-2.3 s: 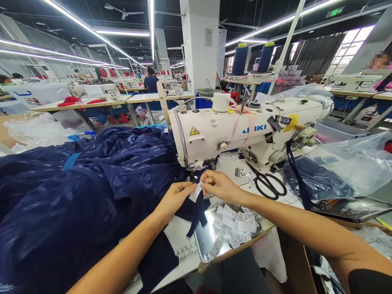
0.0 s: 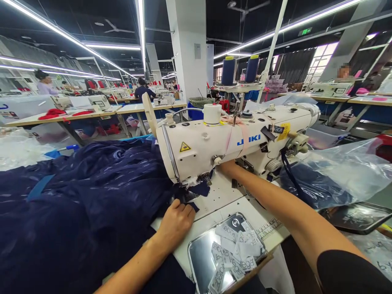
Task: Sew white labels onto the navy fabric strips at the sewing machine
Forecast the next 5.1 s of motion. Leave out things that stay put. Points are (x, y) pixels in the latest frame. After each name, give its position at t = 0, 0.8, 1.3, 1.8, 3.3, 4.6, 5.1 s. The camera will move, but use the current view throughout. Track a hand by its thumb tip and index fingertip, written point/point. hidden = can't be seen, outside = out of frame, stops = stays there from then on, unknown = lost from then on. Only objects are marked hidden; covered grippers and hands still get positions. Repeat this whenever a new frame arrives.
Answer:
navy fabric strip: (189, 204) (183, 211) (184, 208) (189, 205) (190, 201) (189, 197) (180, 201)
left hand: (189, 210)/(189, 217) (182, 218)/(182, 226) (182, 218)/(183, 224) (188, 214)/(190, 214) (188, 212)/(193, 213) (191, 206)/(194, 206) (165, 207)/(177, 199)
right hand: (216, 159)/(209, 157) (201, 203)/(195, 206) (195, 201)/(197, 202) (194, 203)/(199, 208) (201, 199)/(191, 198) (198, 194)/(189, 194) (196, 206)/(192, 199)

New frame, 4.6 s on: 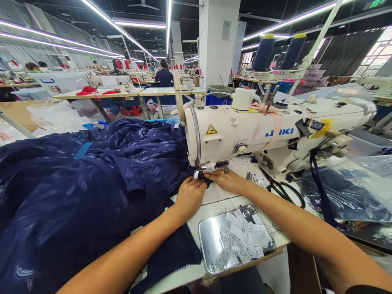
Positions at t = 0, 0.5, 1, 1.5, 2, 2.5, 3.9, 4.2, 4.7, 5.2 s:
navy fabric strip: (202, 180) (193, 182) (200, 178) (201, 178) (199, 178) (197, 178) (204, 178) stops
left hand: (203, 188)/(206, 189) (180, 184)/(191, 179) (197, 187)/(202, 179) (202, 186)/(201, 188) (193, 191)/(202, 188) (191, 190)/(201, 187) (188, 177)/(192, 176) (189, 177)/(193, 176) (188, 176)/(194, 174) (189, 173)/(193, 174)
right hand: (211, 178)/(201, 177) (208, 189)/(204, 182) (210, 185)/(203, 184) (211, 184)/(205, 186) (210, 189)/(204, 186) (209, 191)/(203, 187) (218, 189)/(214, 187) (217, 184)/(215, 189) (214, 186)/(214, 190) (214, 186)/(210, 188)

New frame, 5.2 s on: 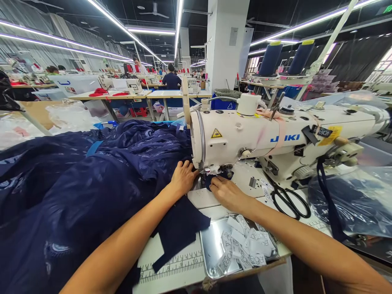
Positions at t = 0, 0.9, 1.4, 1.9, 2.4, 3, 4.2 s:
white printed label: hidden hidden hidden hidden (263, 235) (267, 226) (254, 199)
navy fabric strip: hidden (191, 229) (218, 192) (209, 200) (214, 203) (212, 203) (209, 203)
left hand: (193, 175)/(196, 176) (192, 215)/(194, 220) (216, 185)/(215, 188) (209, 190)/(203, 199) (214, 194)/(207, 205) stops
right hand: (216, 189)/(213, 191) (220, 185)/(219, 183) (249, 210)/(249, 213) (250, 233)/(248, 233) (273, 241)/(273, 246) (272, 232)/(275, 236) (262, 200)/(264, 204)

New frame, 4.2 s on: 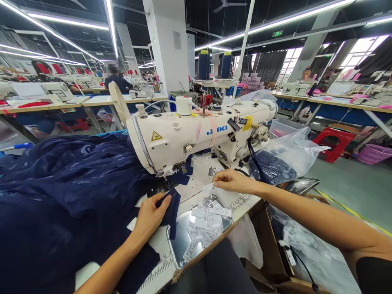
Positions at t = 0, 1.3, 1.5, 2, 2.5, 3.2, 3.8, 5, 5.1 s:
white printed label: (208, 188) (166, 203) (165, 201) (167, 205) hidden hidden hidden hidden hidden
navy fabric strip: (171, 207) (166, 216) (165, 217) (166, 220) (137, 193) (170, 200) (167, 202) (167, 195) (167, 194)
left hand: (173, 196)/(170, 208) (171, 197)/(167, 210) (171, 197)/(168, 206) (175, 201)/(173, 204) (146, 193)/(151, 192) (170, 202)/(169, 207) (163, 206)/(164, 210) (169, 204)/(168, 209) (168, 204)/(166, 208)
right hand: (214, 186)/(216, 189) (169, 195)/(169, 198) (170, 195)/(171, 193) (170, 195)/(176, 198) (198, 160)/(195, 160) (191, 184)/(191, 186) (177, 195)/(180, 196) (178, 202)/(172, 204) (180, 204)/(174, 204)

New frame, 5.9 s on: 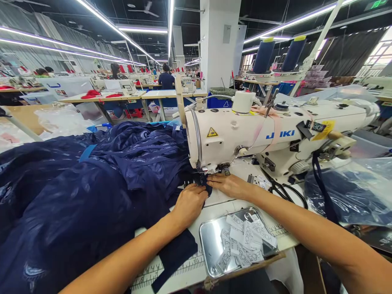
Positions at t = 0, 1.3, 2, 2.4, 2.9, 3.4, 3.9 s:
navy fabric strip: (204, 185) (204, 181) (197, 179) (203, 179) (203, 179) (197, 181) (196, 181)
left hand: (205, 196)/(206, 200) (205, 187)/(207, 188) (187, 181)/(195, 176) (201, 186)/(203, 188) (204, 189)/(203, 190) (192, 194)/(193, 192) (190, 196)/(195, 189)
right hand: (215, 187)/(205, 185) (213, 180)/(205, 180) (208, 196)/(204, 187) (212, 187)/(206, 187) (213, 189)/(207, 190) stops

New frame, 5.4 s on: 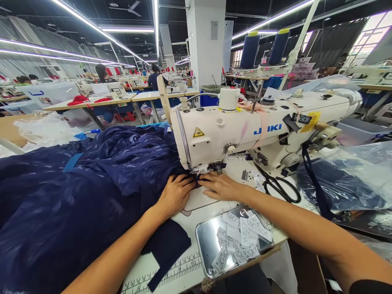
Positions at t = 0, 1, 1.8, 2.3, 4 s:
navy fabric strip: (194, 180) (202, 182) (201, 185) (199, 181) hidden
bundle of navy fabric: (86, 198) (86, 198) (86, 198) (86, 198) (9, 249)
left hand: (188, 190)/(197, 185) (186, 183)/(189, 177) (188, 179)/(188, 176) (186, 180)/(193, 178) (175, 262)/(176, 275)
right hand: (204, 192)/(198, 184) (209, 193)/(207, 187) (201, 197)/(203, 187) (211, 183)/(208, 178) (138, 176)/(147, 174)

